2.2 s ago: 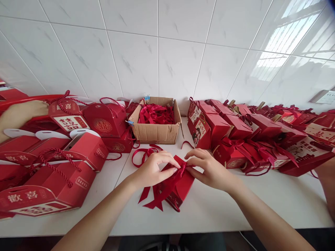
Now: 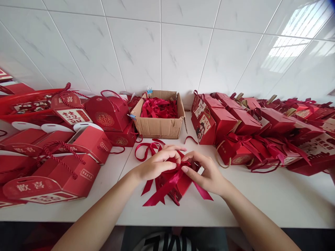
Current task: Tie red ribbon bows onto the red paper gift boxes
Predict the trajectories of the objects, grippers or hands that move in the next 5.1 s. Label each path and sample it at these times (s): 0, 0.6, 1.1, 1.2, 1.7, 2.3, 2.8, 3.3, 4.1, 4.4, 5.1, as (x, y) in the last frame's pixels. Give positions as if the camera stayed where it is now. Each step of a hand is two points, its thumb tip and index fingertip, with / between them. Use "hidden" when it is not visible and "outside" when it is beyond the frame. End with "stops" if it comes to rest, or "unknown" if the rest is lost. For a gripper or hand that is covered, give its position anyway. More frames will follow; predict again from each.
left hand: (174, 166)/(176, 169) (180, 161)/(179, 168) (178, 165)/(175, 170) (180, 162)/(177, 170) (180, 163)/(179, 168) (177, 169)/(177, 171) (173, 171)/(176, 172) (171, 174)/(175, 177) (184, 169)/(173, 170) (187, 173)/(171, 170) (185, 165)/(167, 169)
right hand: (183, 169)/(182, 166) (179, 170)/(180, 170) (180, 169)/(182, 170) (180, 169)/(182, 170) (181, 171)/(181, 173) (183, 173)/(182, 174) (181, 171)/(182, 174) (181, 171)/(181, 175) (187, 164)/(186, 166) (188, 163)/(189, 164) (190, 160)/(190, 162)

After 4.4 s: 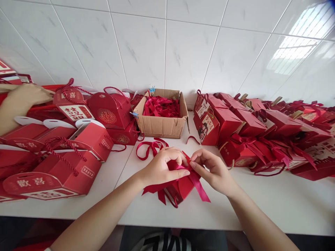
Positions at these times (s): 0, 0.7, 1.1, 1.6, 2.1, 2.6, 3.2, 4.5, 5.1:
small red paper gift box: (179, 185) (180, 183) (181, 184) (182, 184) (183, 185) (179, 175) (175, 168) stops
red satin ribbon: (188, 171) (188, 171) (188, 173) (188, 172) (188, 175) (185, 165) (183, 156) (184, 156) (181, 156)
left hand: (190, 173)/(174, 170) (188, 166)/(170, 168) (187, 170)/(169, 169) (188, 166)/(169, 169) (187, 171)/(169, 170) (181, 162)/(166, 165) (182, 159)/(165, 160) stops
right hand: (191, 163)/(192, 164) (194, 161)/(194, 162) (197, 163)/(196, 161) (198, 164)/(197, 162) (202, 165)/(200, 161) (201, 155)/(204, 154) (174, 179)/(169, 180) (198, 162)/(195, 153) (208, 156)/(200, 150)

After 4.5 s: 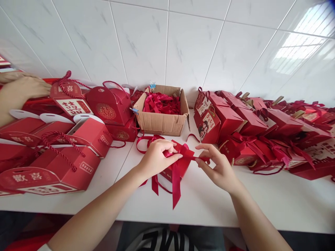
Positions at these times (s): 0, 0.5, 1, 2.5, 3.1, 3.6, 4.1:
small red paper gift box: (176, 165) (177, 164) (180, 173) (182, 176) (183, 180) stops
red satin ribbon: (184, 153) (182, 154) (182, 163) (186, 166) (185, 169) (180, 172) (180, 171)
left hand: (180, 155)/(166, 158) (181, 157)/(166, 158) (182, 152)/(179, 163) unknown
right hand: (198, 159)/(196, 150) (208, 153)/(200, 148) (188, 155)/(200, 164) (196, 157)/(204, 166) (191, 165)/(189, 160) (185, 174)/(182, 170) (186, 172)/(183, 172)

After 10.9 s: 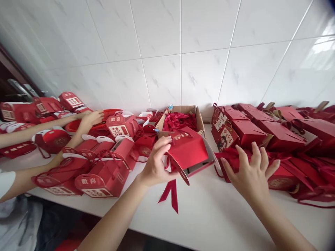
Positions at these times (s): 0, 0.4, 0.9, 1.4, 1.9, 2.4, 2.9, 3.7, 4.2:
small red paper gift box: (187, 152) (209, 181) (200, 178) (201, 179) (204, 177) (201, 172) stops
red satin ribbon: (171, 185) (171, 185) (171, 185) (171, 185) (171, 185) (171, 185) (171, 185) (171, 185) (172, 158)
left hand: (181, 170)/(167, 143) (194, 198)/(192, 160) (189, 195)/(186, 158) (187, 192)/(187, 158) (190, 195)/(188, 156) (195, 185)/(190, 158) unknown
right hand: (224, 159)/(237, 148) (231, 188)/(218, 164) (224, 189)/(214, 162) (219, 182)/(215, 158) (217, 184)/(215, 154) (213, 183)/(212, 153) (213, 182)/(212, 154) (179, 140)/(178, 145) (206, 149)/(206, 152)

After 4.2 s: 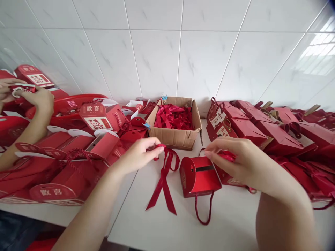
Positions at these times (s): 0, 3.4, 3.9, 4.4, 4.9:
small red paper gift box: (199, 176) (203, 176) (186, 162) stops
red satin ribbon: (166, 166) (223, 164) (238, 149) (259, 128) (226, 173)
left hand: (162, 150)/(159, 156) (199, 170)/(198, 167) (185, 159)/(180, 154) (191, 156)/(182, 154) (189, 156)/(185, 152)

